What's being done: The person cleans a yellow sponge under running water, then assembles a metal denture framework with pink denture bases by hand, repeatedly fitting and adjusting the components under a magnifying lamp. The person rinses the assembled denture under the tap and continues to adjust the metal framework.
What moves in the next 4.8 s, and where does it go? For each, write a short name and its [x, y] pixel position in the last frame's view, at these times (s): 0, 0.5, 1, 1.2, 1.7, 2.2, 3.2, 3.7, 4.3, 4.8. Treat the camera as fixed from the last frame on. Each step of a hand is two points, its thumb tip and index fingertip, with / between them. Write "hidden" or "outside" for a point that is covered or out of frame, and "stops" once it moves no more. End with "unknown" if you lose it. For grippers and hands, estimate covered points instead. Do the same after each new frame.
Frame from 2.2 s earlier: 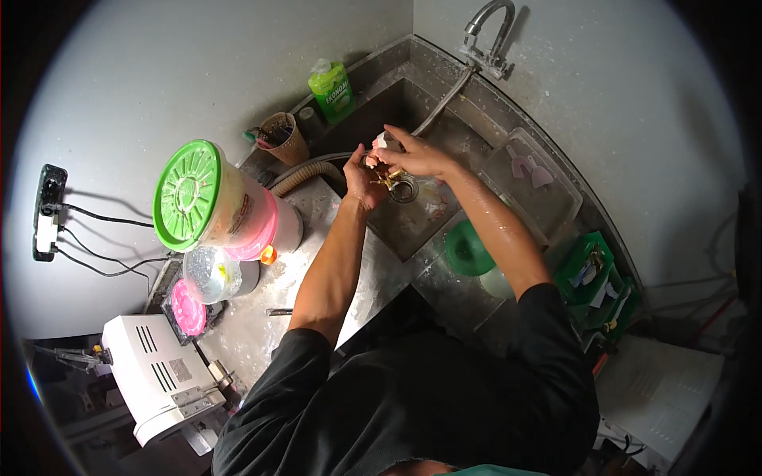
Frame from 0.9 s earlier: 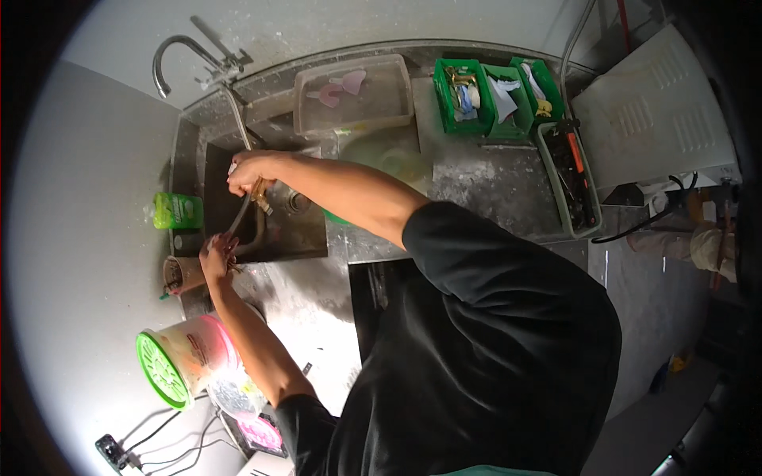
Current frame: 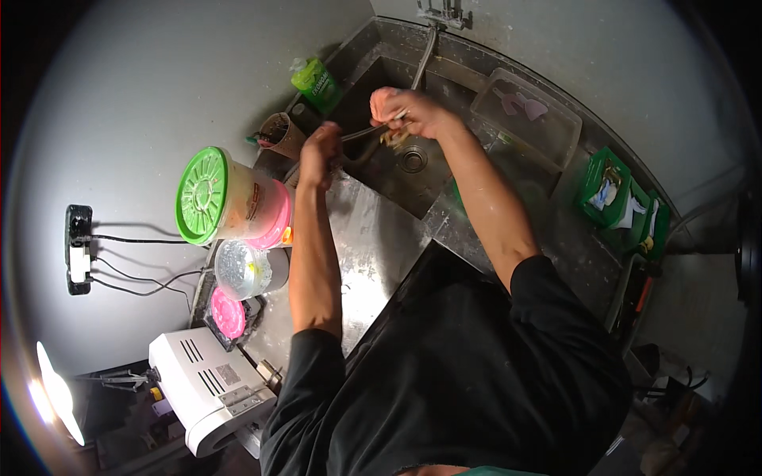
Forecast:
brass articulator half with large pink dental cast: [388, 117] [391, 137] [392, 138] [377, 146] [361, 180] [360, 189] [366, 232] [366, 235] [350, 239] [347, 246]
brass articulator half with small pink dental cast: [335, 162] [340, 173] [360, 173] [376, 190] [380, 203] [389, 209] [364, 192] [374, 203] [365, 213] [356, 233]
left hand: [325, 123]/[341, 131] [323, 128]/[344, 135] [346, 140]/[367, 141] [369, 168]/[365, 150] [350, 181]/[356, 171] [348, 188]/[359, 176] [359, 236]/[365, 205] [360, 236]/[359, 204] [347, 241]/[340, 220] [312, 237]/[331, 226]
right hand: [376, 112]/[376, 108] [382, 134]/[381, 126] [391, 129]/[382, 117] [378, 125]/[387, 127] [394, 153]/[382, 155] [378, 172]/[366, 182] [364, 189]/[371, 186] [355, 194]/[368, 200] [362, 214]/[363, 208] [349, 237]/[355, 233]

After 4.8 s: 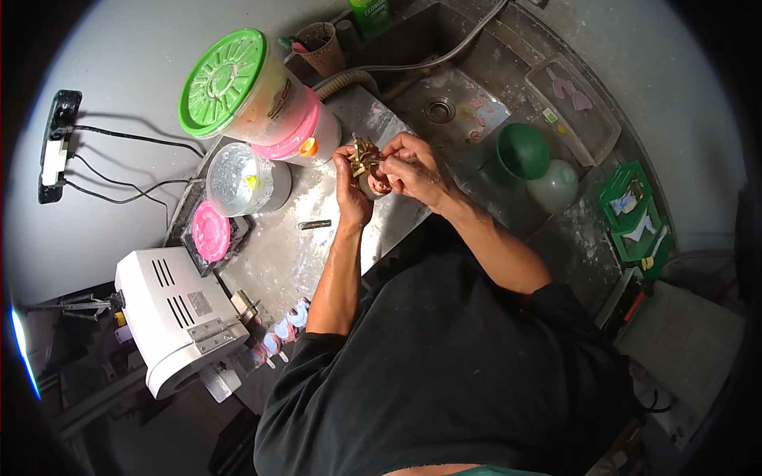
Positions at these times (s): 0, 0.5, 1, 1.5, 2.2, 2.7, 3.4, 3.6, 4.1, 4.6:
brass articulator half with large pink dental cast: [370, 175] [370, 167] [378, 172] [385, 175] [382, 176] [381, 173] [373, 177] [374, 181] [380, 186] [382, 187]
brass articulator half with small pink dental cast: [388, 161] [399, 160] [405, 160] [410, 158] [409, 166] [409, 159] [399, 163] [406, 166] [419, 187] [415, 184]
left hand: [334, 156]/[356, 150] [336, 147]/[370, 138] [350, 148]/[389, 143] [351, 148]/[386, 152] [336, 155]/[382, 147] [331, 151]/[381, 138] [332, 182]/[380, 131] [344, 196]/[375, 133] [344, 202]/[374, 141] [348, 192]/[384, 160]
right hand: [381, 163]/[386, 162] [380, 170]/[389, 152] [387, 169]/[390, 149] [403, 167]/[396, 147] [394, 175]/[388, 151] [395, 168]/[387, 144] [396, 163]/[385, 165] [396, 171]/[390, 163] [400, 194]/[399, 167] [397, 193]/[395, 164]

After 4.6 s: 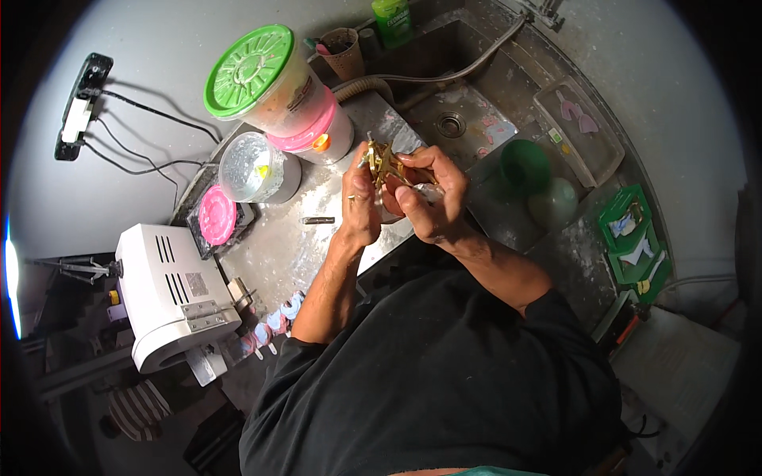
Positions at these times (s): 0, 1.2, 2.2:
brass articulator half with large pink dental cast: [386, 183] [383, 193] [364, 179]
brass articulator half with small pink dental cast: [417, 183] [429, 195] [399, 178]
left hand: [354, 182]/[390, 161] [372, 217]/[394, 170] [336, 196]/[372, 148]
right hand: [399, 190]/[400, 163] [416, 205]/[408, 176] [377, 186]/[382, 164]

